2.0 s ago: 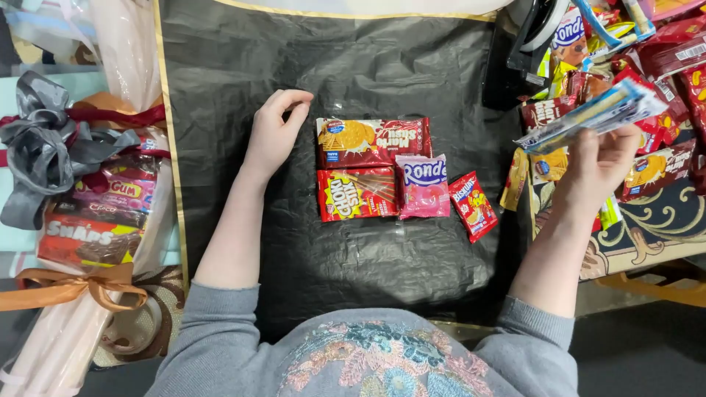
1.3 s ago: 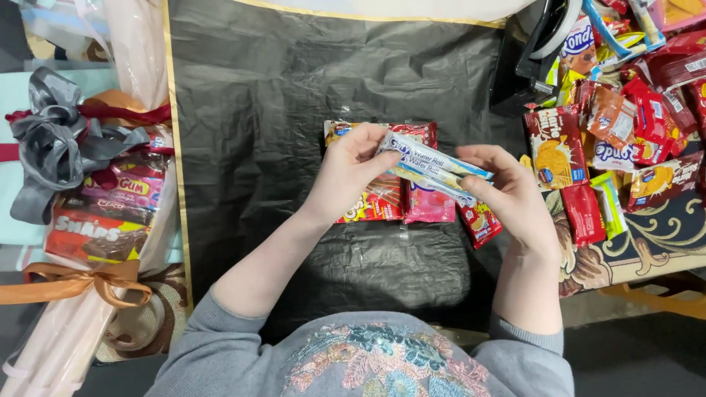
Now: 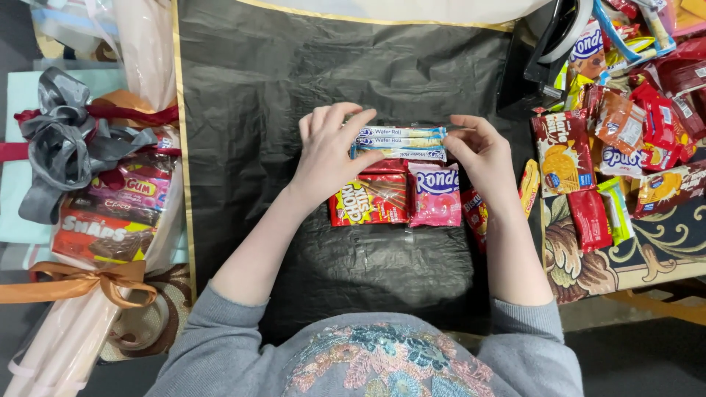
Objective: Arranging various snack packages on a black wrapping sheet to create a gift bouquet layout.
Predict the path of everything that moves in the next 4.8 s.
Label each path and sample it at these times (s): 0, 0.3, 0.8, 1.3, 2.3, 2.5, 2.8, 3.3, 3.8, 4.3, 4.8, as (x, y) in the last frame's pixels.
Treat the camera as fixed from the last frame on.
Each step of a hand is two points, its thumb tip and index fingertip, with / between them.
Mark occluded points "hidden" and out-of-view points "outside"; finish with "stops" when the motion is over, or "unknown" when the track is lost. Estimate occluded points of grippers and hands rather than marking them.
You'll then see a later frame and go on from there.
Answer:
bunch of blue-white wafer roll sticks: (397, 143) (404, 143) (398, 126) (407, 145) (409, 147) (411, 147) (413, 148) (417, 144) (418, 145) (332, 114) (288, 141)
long red Ritz pack: hidden hidden outside outside outside outside outside outside outside (523, 115) (376, 159)
brown Marie Susu biscuit pack: (564, 152) (564, 152) (558, 148) (557, 150) (539, 163) (541, 169) stops
left hand: (384, 154)/(373, 116) (384, 165)/(381, 124) (373, 141)/(368, 115) (386, 159)/(383, 134) (387, 164)/(384, 131) (387, 166)/(384, 130) (387, 164)/(386, 131) (388, 162)/(389, 129) (390, 164)/(390, 127) (307, 130)/(301, 109) (280, 171)/(266, 129)
right hand: (444, 141)/(451, 119) (518, 141)/(519, 130) (540, 169)/(588, 147) (531, 170)/(562, 148) (525, 174)/(553, 156) (590, 153)/(587, 144) (701, 171)/(694, 156) (701, 144)/(695, 139) outside (535, 125)/(548, 102) (439, 165)/(448, 147)

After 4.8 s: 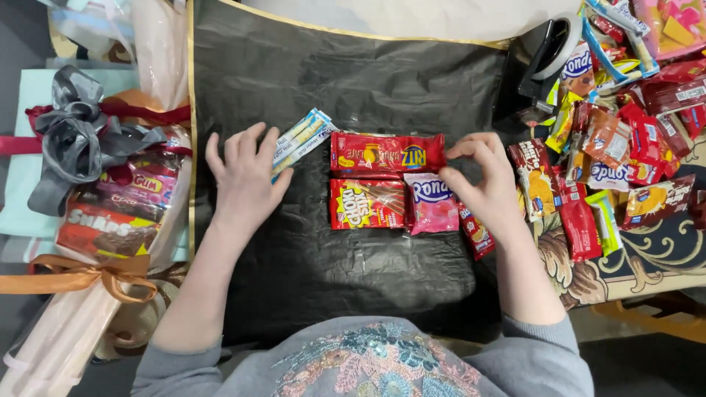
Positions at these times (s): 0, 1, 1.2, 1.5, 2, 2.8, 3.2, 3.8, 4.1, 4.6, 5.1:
long red Ritz pack: (387, 153) (390, 158) (386, 161) (389, 156) (385, 155) (388, 179) (389, 175) (387, 152) stops
left hand: (285, 173)/(273, 131) (348, 166)/(349, 143) (352, 171)/(351, 146) (352, 171)/(350, 143) (353, 165)/(350, 136) (353, 193)/(352, 164) (352, 186)/(351, 157) (356, 166)/(353, 131) (355, 164)/(356, 137) stops
right hand: (439, 170)/(448, 154) (449, 150)/(451, 136) (435, 151)/(440, 145) (436, 144)/(440, 145) (438, 144)/(442, 140) (438, 176)/(449, 161) (442, 170)/(453, 156) (440, 153)/(446, 129) (426, 161)/(426, 136) stops

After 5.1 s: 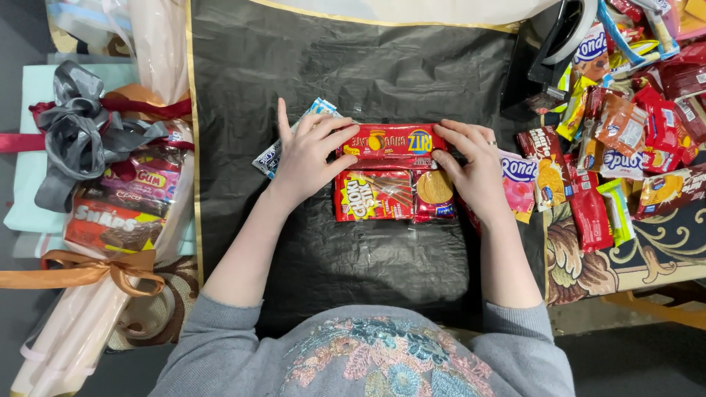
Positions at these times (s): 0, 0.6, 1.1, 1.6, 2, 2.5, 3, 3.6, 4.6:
bunch of blue-white wafer roll sticks: (298, 138) (298, 138) (300, 132) (402, 135) (392, 137) (391, 140) (392, 139) (406, 137) (392, 135)
left hand: (358, 156)/(359, 130) (356, 155)/(357, 124) (298, 153)/(286, 127) (389, 151)/(394, 119) (343, 159)/(338, 118) (349, 156)/(348, 119) (354, 158)/(355, 121) (411, 110)/(413, 98) (529, 94)/(530, 83)
right hand: (433, 153)/(436, 126) (435, 150)/(438, 124) (456, 146)/(454, 128) (428, 157)/(441, 112) (422, 154)/(431, 111) (419, 157)/(427, 117) (421, 156)/(429, 117) (586, 83)/(577, 74) (564, 106)/(560, 112)

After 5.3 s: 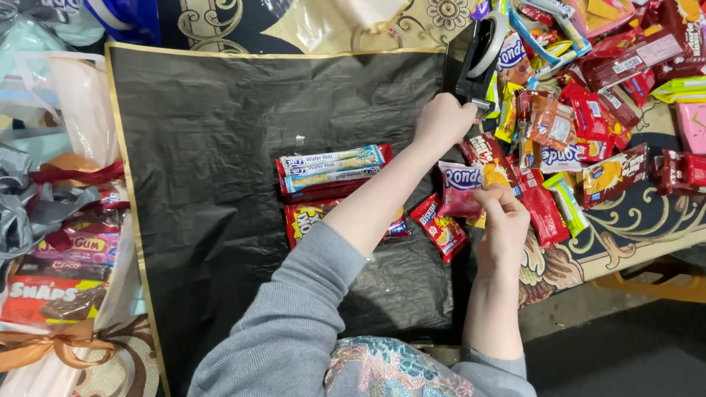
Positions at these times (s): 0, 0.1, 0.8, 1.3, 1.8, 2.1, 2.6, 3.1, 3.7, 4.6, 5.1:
strip of clear tape: (477, 154) (478, 154) (471, 157) (393, 140) (380, 135) (378, 139) (377, 151) (374, 161) (369, 181) stops
left hand: (468, 112)/(470, 125) (478, 115)/(471, 123) (463, 121)/(468, 125) (369, 122)/(365, 117) (366, 148)/(355, 138) (365, 146)/(359, 140) (361, 143)/(354, 142) (363, 132)/(365, 137) (349, 179)/(355, 160) (349, 179)/(352, 163) (350, 183)/(356, 160)
right hand: (474, 193)/(476, 204) (475, 195)/(479, 205) (467, 193)/(470, 204) (417, 158)/(423, 168) (386, 126)/(395, 134) (390, 134)/(398, 139) (390, 156)/(398, 164) (387, 180)/(393, 184) (381, 210)/(385, 209) (374, 207)/(368, 196) (397, 213)/(380, 194)

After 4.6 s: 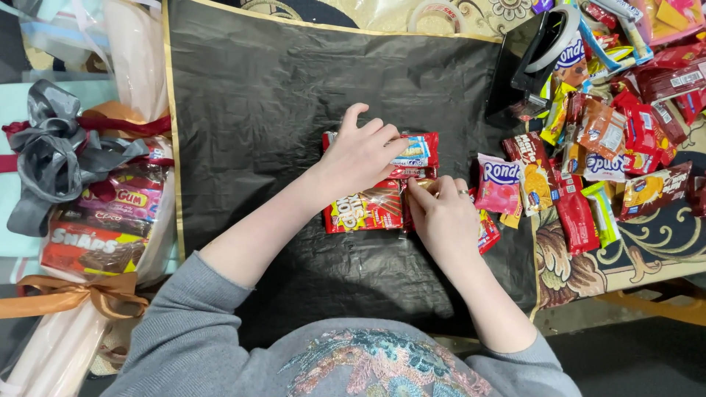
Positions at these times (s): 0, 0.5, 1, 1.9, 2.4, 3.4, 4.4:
strip of clear tape: hidden hidden hidden (515, 149) (513, 150) (369, 127) (368, 150)
left hand: (389, 163)/(397, 147) (392, 167)/(404, 144) (464, 117)/(473, 102) (515, 106)/(505, 95) (523, 118)/(524, 119) (364, 134)/(358, 130) (364, 134)/(355, 132)
right hand: (413, 194)/(409, 183) (435, 203)/(421, 181) (537, 88)/(540, 92) (497, 186)/(497, 199) (501, 182)/(499, 194) (375, 120)/(382, 135) (375, 168)/(382, 176)

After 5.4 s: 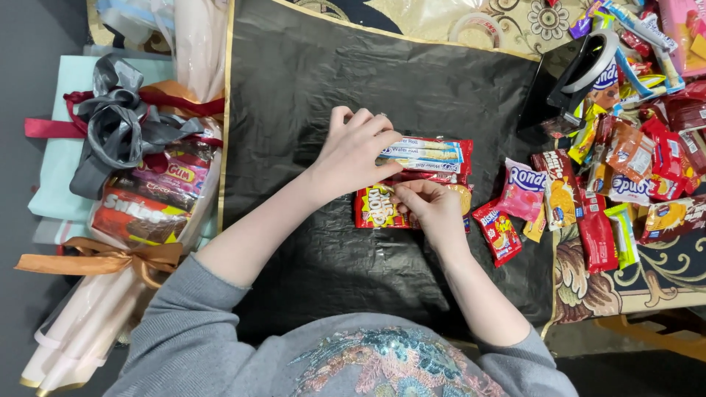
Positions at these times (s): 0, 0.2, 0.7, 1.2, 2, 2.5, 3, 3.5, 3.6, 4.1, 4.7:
brown Marie Susu biscuit pack: (557, 189) (557, 189) (557, 189) (556, 185) (555, 180) (553, 181) (568, 184) (470, 201) (439, 203) (410, 199) (408, 198)
left hand: (401, 163)/(395, 143) (395, 164)/(396, 142) (389, 161)/(398, 141) (390, 183)/(400, 139) (342, 140)/(348, 122) (346, 146)/(349, 121) (347, 145)/(351, 123) (348, 145)/(353, 125) (350, 146)/(354, 128) (379, 185)/(380, 136) (367, 181)/(375, 126)
right hand: (396, 190)/(395, 188) (394, 191)/(393, 187) (403, 201)/(391, 194) (471, 206)/(472, 195) (541, 207)/(576, 192) (538, 205)/(579, 191) (546, 206)/(617, 202) (474, 227)/(537, 185) (448, 234)/(479, 189) (422, 221)/(423, 201) (432, 222)/(430, 207)

